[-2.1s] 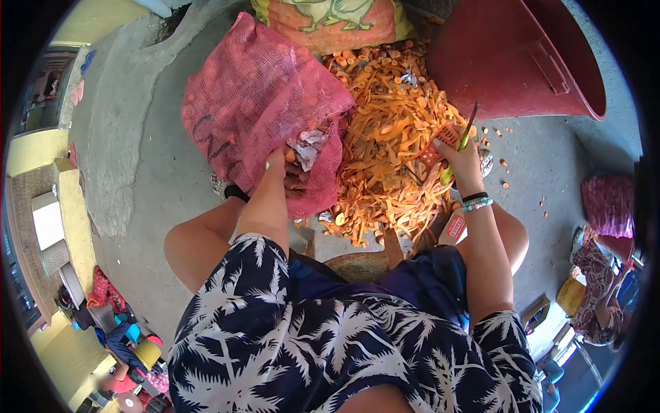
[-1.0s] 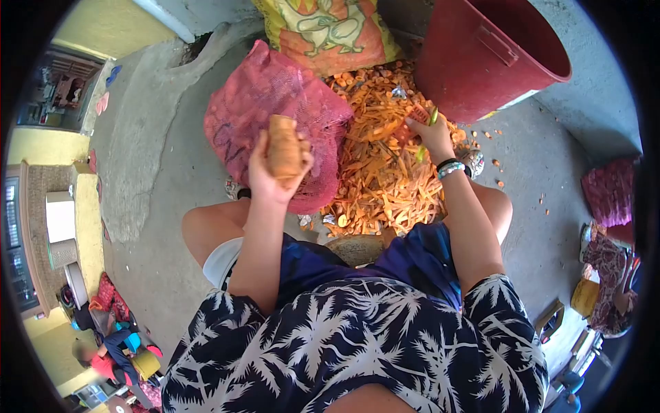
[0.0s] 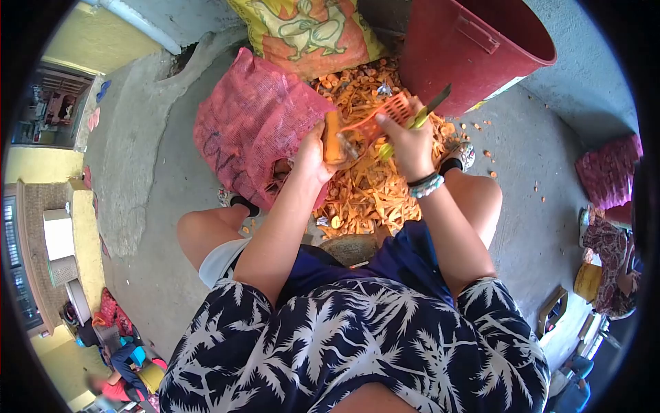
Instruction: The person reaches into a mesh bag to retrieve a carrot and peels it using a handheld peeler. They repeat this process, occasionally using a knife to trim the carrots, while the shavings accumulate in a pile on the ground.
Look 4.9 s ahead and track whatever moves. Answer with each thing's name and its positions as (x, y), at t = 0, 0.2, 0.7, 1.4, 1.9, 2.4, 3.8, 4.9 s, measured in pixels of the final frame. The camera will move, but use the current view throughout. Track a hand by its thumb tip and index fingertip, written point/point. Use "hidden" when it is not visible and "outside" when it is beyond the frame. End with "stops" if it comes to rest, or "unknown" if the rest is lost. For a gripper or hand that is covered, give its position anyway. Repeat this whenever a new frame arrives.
orange plastic peeler: (379, 119) (377, 120) (377, 121) (374, 121) (376, 119) (374, 117) (407, 81) (408, 80)
green-handled knife: (418, 121) (411, 120) (413, 124) (408, 122) (411, 123) (411, 120) (432, 88) (432, 85)
carrot: (333, 137) (343, 137) (335, 135) (337, 133) (333, 132) (332, 133) (345, 145) (353, 150)
left hand: (323, 122)/(342, 121) (329, 122)/(347, 119) (323, 124)/(341, 118) (323, 124)/(342, 119) (322, 122)/(342, 118) (318, 119)/(339, 116) (327, 128)/(351, 131) (339, 130)/(358, 131)
right hand: (381, 115)/(395, 102) (374, 117)/(388, 101) (375, 120)/(391, 103) (371, 118)/(386, 103) (373, 116)/(389, 100) (375, 112)/(392, 95) (402, 78)/(415, 70) (402, 78)/(415, 70)

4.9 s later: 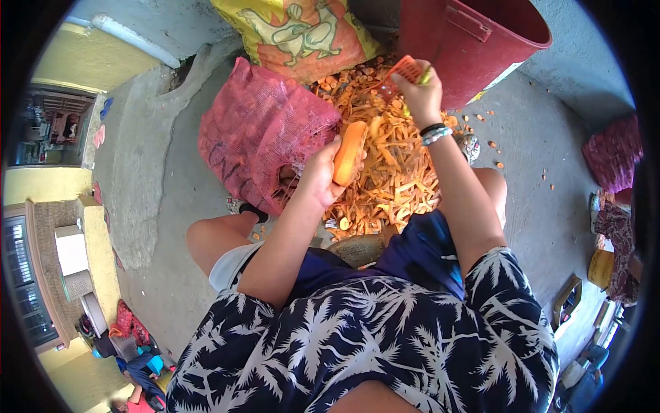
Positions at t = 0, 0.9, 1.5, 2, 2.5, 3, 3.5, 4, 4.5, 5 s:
orange plastic peeler: (399, 77) (372, 126) (412, 82) (403, 95) (379, 107) (404, 83) (354, 132) (377, 112) (414, 86) (402, 85)
green-handled knife: (424, 81) (410, 123) (444, 90) (433, 96) (415, 94) (409, 91) (372, 127) (415, 105) (432, 82) (440, 90)
carrot: (350, 153) (340, 137) (343, 162) (348, 158) (346, 155) (323, 144) (349, 164) (341, 158) (325, 158) (330, 149)
left hand: (334, 135)/(353, 133) (321, 124)/(342, 123) (328, 139)/(363, 149) (364, 169)/(355, 151) (349, 164)/(343, 146) (331, 148)/(326, 136) (354, 178)/(341, 160) (347, 164)/(340, 150) (336, 168)/(331, 154) (336, 156)/(330, 143)
right hand: (392, 76)/(405, 66) (370, 119)/(383, 100) (412, 78)/(423, 71) (404, 90)/(414, 81) (385, 95)/(392, 83) (407, 91)/(413, 79) (360, 133)/(364, 116) (382, 104)/(392, 91) (409, 86)/(416, 73) (402, 82)/(413, 73)

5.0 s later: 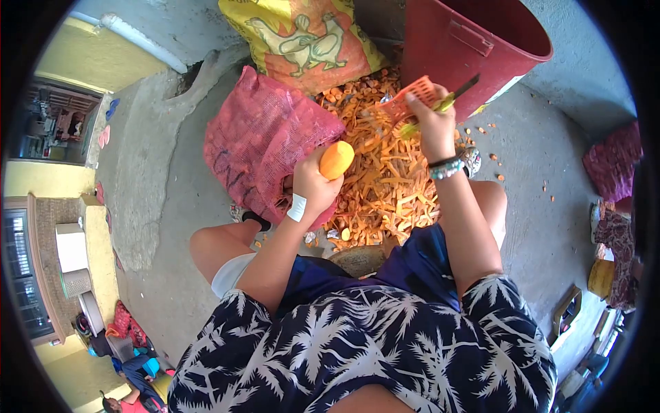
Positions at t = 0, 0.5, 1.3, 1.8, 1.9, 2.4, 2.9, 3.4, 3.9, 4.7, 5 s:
orange plastic peeler: (406, 100) (393, 117) (428, 103) (393, 105) (388, 108) (388, 115) (391, 122) (412, 121) (416, 116) (406, 90) (373, 121)
green-handled knife: (442, 105) (416, 113) (446, 92) (407, 96) (401, 99) (401, 106) (403, 110) (426, 109) (438, 110) (437, 95) (406, 118)
carrot: (335, 161) (346, 170) hidden hidden hidden hidden hidden hidden hidden hidden hidden
short thick carrot: hidden hidden hidden hidden hidden hidden (290, 183) (271, 155) (306, 144) (338, 144) (345, 143)
left hand: (341, 169)/(335, 156) (352, 175)/(347, 163) outside (304, 198)/(307, 199) (296, 193)/(297, 195) (306, 165)/(310, 169) (292, 198)/(280, 183) (287, 170)/(268, 151) (286, 143)/(304, 122) (323, 127)/(345, 130) (327, 124)/(347, 125)
right hand: (406, 98)/(416, 88) (394, 113)/(401, 99) (430, 98)/(436, 90) (392, 103)/(398, 92) (388, 105)/(394, 95) (387, 112)/(394, 101) (390, 119)/(396, 103) (413, 117)/(419, 104) (415, 113)/(419, 105) (406, 88)/(418, 82) (370, 119)/(382, 105)

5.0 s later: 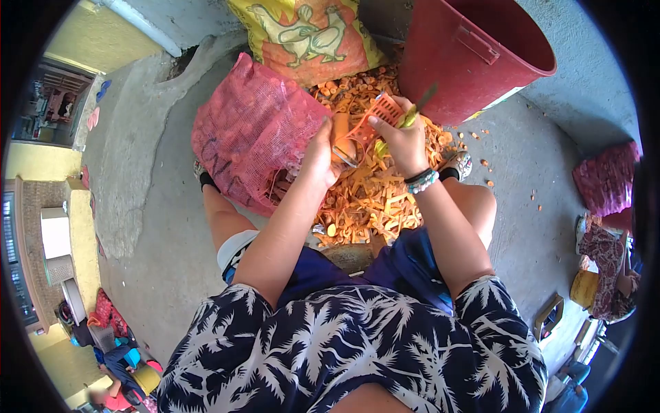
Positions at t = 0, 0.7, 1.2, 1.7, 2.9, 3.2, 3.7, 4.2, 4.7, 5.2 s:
orange plastic peeler: (373, 119) (377, 108) (371, 120) (371, 118) (373, 115) (408, 89) (395, 90) (385, 101) (377, 116) (376, 122)
green-handled knife: (407, 119) (407, 102) (399, 118) (396, 116) (402, 117) (430, 94) (416, 93) (412, 104) (405, 115) (408, 126)
short thick carrot: (342, 138) (347, 142) (338, 136) (331, 138) (335, 139) (346, 154) (350, 155) (351, 146) (348, 140) (341, 139)
left hand: (325, 118)/(346, 121) (330, 126)/(351, 130) (320, 121)/(339, 122) (318, 123)/(336, 126) (319, 119)/(342, 123) (333, 133)/(356, 140) (330, 129)/(353, 135) (331, 124)/(354, 129) (331, 121)/(352, 123) (324, 119)/(347, 124)
right hand: (372, 116)/(384, 103) (381, 104)/(390, 88) (365, 125)/(380, 103) (368, 121)/(383, 102) (367, 117)/(390, 98) (399, 89)/(419, 80) (386, 94)/(406, 79) (385, 102)/(406, 88) (376, 112)/(398, 96) (372, 121)/(398, 103)

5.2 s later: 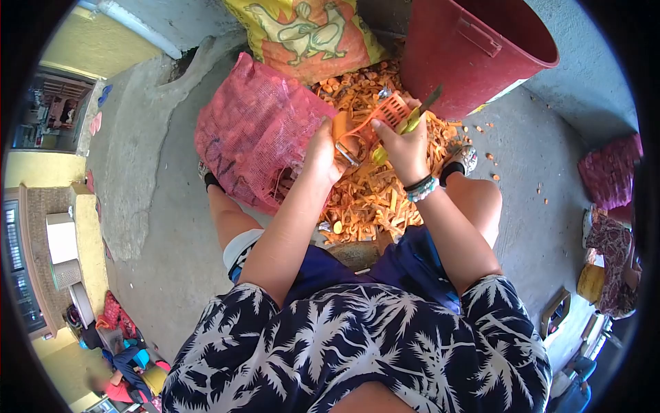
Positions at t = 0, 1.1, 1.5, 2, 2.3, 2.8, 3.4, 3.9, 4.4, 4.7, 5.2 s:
orange plastic peeler: (378, 119) (381, 109) (420, 88) (384, 109) (416, 87) (417, 87) (387, 124) (383, 120) (390, 121) (387, 119) (394, 101)
green-handled knife: (410, 122) (416, 108) (439, 96) (409, 113) (437, 97) (438, 101) (405, 123) (405, 117) (408, 129) (404, 129) (412, 108)
short thick carrot: (343, 136) (342, 152) (348, 166) (347, 150) (358, 162) (349, 156) (326, 145) (329, 152) (349, 286) (344, 230) (336, 120)
left hand: (326, 117)/(349, 121) (333, 127)/(356, 136) (333, 127)/(364, 149) (361, 169)/(350, 144) (364, 176)/(357, 149) (356, 169)/(350, 146) (335, 136)/(329, 133) (310, 151)/(331, 143) (379, 216)/(400, 237) (343, 207)/(369, 226) (359, 140)/(355, 121)
right hand: (374, 117)/(399, 99) (380, 104)/(401, 83) (414, 84)/(430, 78) (387, 104)/(385, 100) (404, 87)/(414, 79) (410, 90)/(416, 84) (384, 130)/(389, 114) (380, 119)/(382, 108) (383, 121)/(391, 109) (380, 122)/(385, 114) (392, 99)/(397, 94)

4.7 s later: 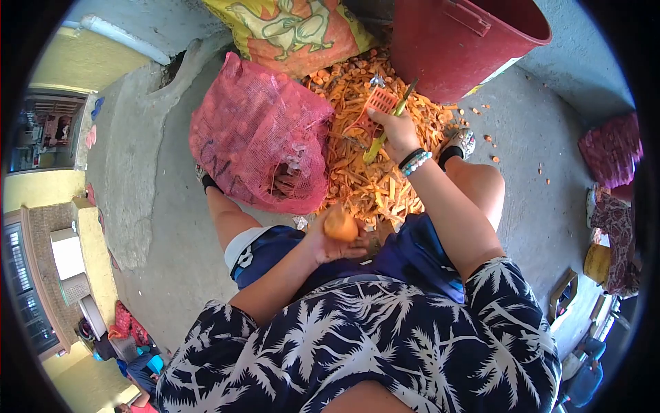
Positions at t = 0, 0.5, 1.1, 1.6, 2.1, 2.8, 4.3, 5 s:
orange plastic peeler: (376, 107) (382, 88) (417, 71) (375, 89) (378, 86) (419, 59) (396, 64) (388, 83)
green-handled knife: (394, 116) (401, 94) (440, 83) (407, 92) (410, 92) (440, 74) (409, 75) (408, 90)
short thick carrot: (340, 224) (323, 113) (345, 127) (346, 130) (337, 129) (318, 165) hidden hidden
left hand: (338, 201)/(365, 218) (348, 131)/(343, 112) (350, 135)/(343, 116) (347, 138)/(341, 120) (348, 143)/(343, 120) (328, 176)/(316, 161) (298, 171)/(293, 170) (293, 133)/(314, 130)
right hand: (369, 110)/(373, 102) (379, 87)/(385, 80) (409, 71)/(420, 66) (381, 78)/(395, 68) (384, 81)/(392, 67) (420, 57)/(425, 52) (393, 64)/(397, 59) (385, 84)/(388, 79)

